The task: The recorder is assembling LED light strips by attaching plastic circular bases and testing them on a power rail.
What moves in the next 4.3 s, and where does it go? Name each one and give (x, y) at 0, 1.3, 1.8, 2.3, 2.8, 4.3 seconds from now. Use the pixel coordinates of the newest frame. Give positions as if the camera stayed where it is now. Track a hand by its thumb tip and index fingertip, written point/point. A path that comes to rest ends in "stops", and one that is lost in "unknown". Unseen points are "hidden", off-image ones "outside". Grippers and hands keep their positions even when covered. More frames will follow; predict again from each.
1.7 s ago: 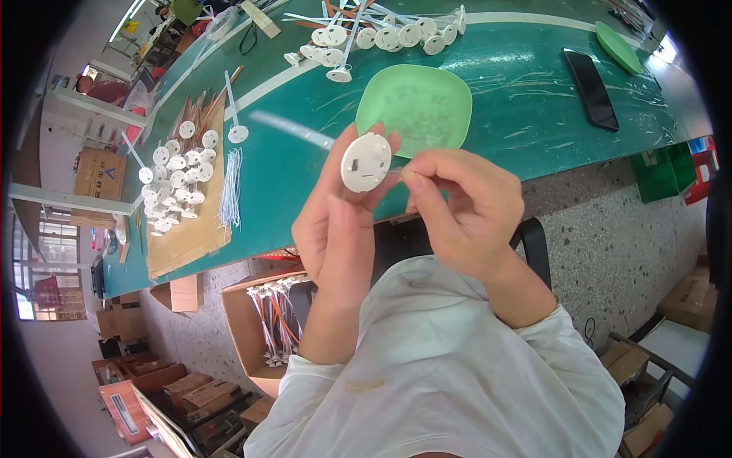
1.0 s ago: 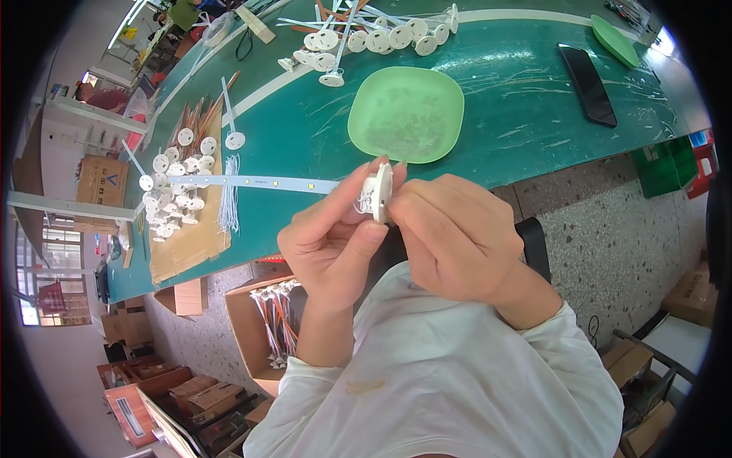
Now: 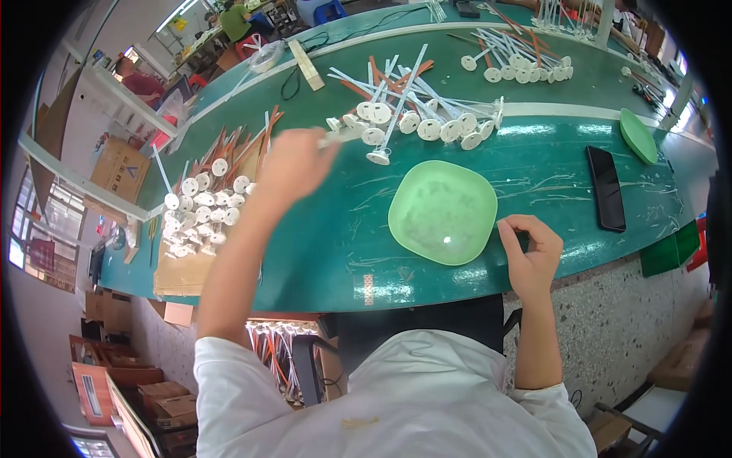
LED strip with round white base: (340, 136) (393, 277) (372, 251) (300, 227) (298, 236) (312, 297)
left hand: (340, 148)/(327, 137) (389, 338)/(398, 294) (378, 319)/(387, 285) (367, 277)/(362, 244) (366, 275)/(358, 240) (384, 310)/(364, 261)
right hand: (506, 226)/(510, 224) (420, 330)/(417, 330) (407, 313)/(404, 305) (444, 186)/(450, 181) (446, 214)/(451, 213) (425, 263)/(427, 246)

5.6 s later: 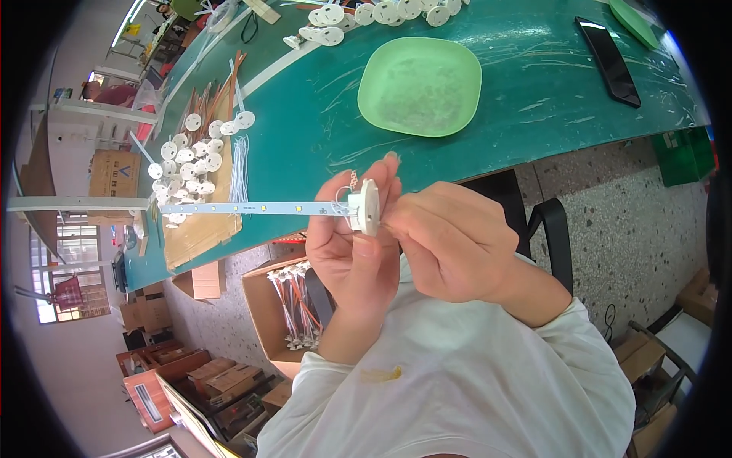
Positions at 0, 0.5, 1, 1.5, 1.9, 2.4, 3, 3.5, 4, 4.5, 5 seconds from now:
LED strip with round white base: (286, 208) (282, 187) (197, 114) (213, 127) (226, 138) stops
LED strip with round white base: hidden hidden hidden hidden outside (421, 83) (436, 142) (359, 158) (264, 132) (259, 125) (256, 131)
left hand: (363, 243)/(341, 165) (363, 216)/(338, 153) (221, 126)/(210, 142) (332, 16)/(306, 14) (424, 19)/(411, 5) (425, 131)/(415, 113) (423, 239)/(432, 196) (354, 256)/(390, 202) (313, 185)/(317, 141) (322, 156)/(315, 127) (319, 155)/(314, 127)
right hand: (407, 216)/(401, 215) (392, 197)/(385, 192) (512, 71)/(507, 59) (497, 81)/(497, 75) (493, 82)/(496, 78) (484, 110)/(487, 87) (431, 238)/(428, 236) (413, 247)/(391, 242) (403, 102)/(392, 89) (407, 80)/(408, 74) (420, 91)/(416, 82)

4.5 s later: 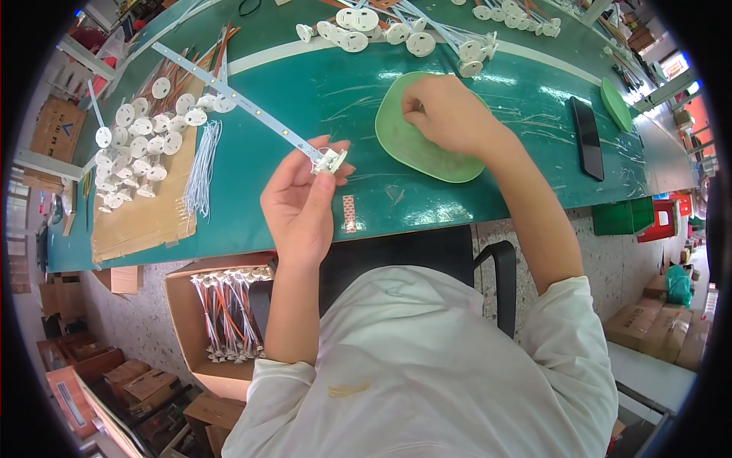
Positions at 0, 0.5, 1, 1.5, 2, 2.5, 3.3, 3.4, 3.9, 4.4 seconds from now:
LED strip with round white base: (261, 116) (259, 122) (313, 195) (377, 203) (350, 221) (344, 261) (305, 207) (300, 174) (163, 95) hidden
left hand: (330, 174)/(324, 137) (329, 173)/(324, 137) (330, 290)/(356, 190) (370, 302)/(407, 211) (299, 324)/(367, 234) (388, 319)/(360, 235) (410, 288)/(384, 219) (399, 284)/(383, 211) (183, 115)/(165, 113) (373, 24)/(354, 6)
right hand: (415, 113)/(416, 107) (447, 135)/(447, 125) (410, 250)/(415, 233) (411, 262)/(436, 233) (416, 276)/(423, 265) (435, 280)/(442, 276) (423, 266)/(426, 265) (413, 264)/(417, 263) (534, 127)/(526, 123) (514, 134)/(517, 141)

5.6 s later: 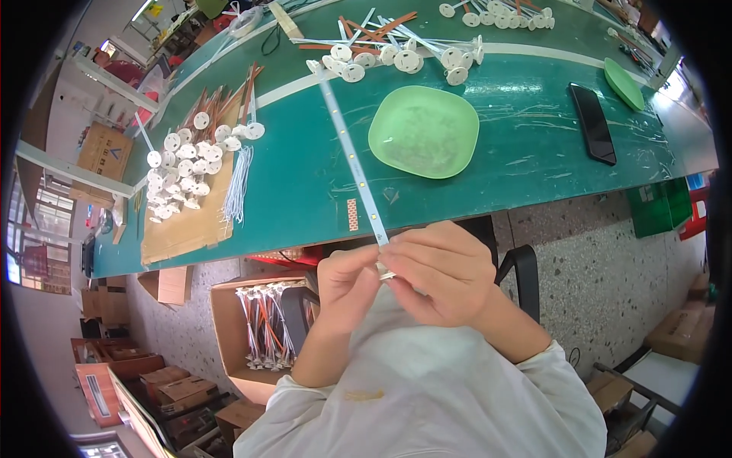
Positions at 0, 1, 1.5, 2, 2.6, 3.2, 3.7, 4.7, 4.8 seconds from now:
LED strip with round white base: (360, 183) (267, 171) (268, 162) (268, 164) (281, 215) (291, 222) (322, 240) (269, 114) (243, 99)
left hand: (370, 281)/(387, 245) (335, 183)/(337, 160) (350, 188)/(346, 161) (349, 187)/(346, 159) (276, 248)/(295, 182) (290, 265)/(314, 194) (354, 275)/(358, 212) (285, 149)/(298, 154) (242, 131)/(243, 138)
right hand: (401, 270)/(393, 263) (419, 140)/(413, 124) (406, 139)/(404, 137) (423, 124)/(422, 125) (371, 291)/(361, 283) (395, 291)/(388, 286) (405, 251)/(406, 248) (386, 287)/(409, 276) (399, 367)/(442, 338)

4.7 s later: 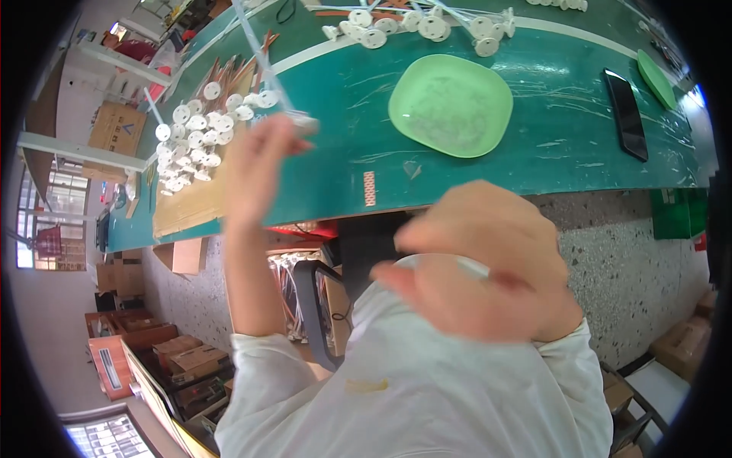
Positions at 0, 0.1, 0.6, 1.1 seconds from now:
LED strip with round white base: (274, 82) (248, 70) hidden hidden
left hand: (292, 119)/(307, 124) (248, 102)/(250, 110) (261, 76)/(240, 81) (374, 26)/(351, 22)
right hand: (397, 276)/(425, 268) (405, 376)/(456, 351) (422, 259)/(462, 240) (520, 96)/(525, 94)

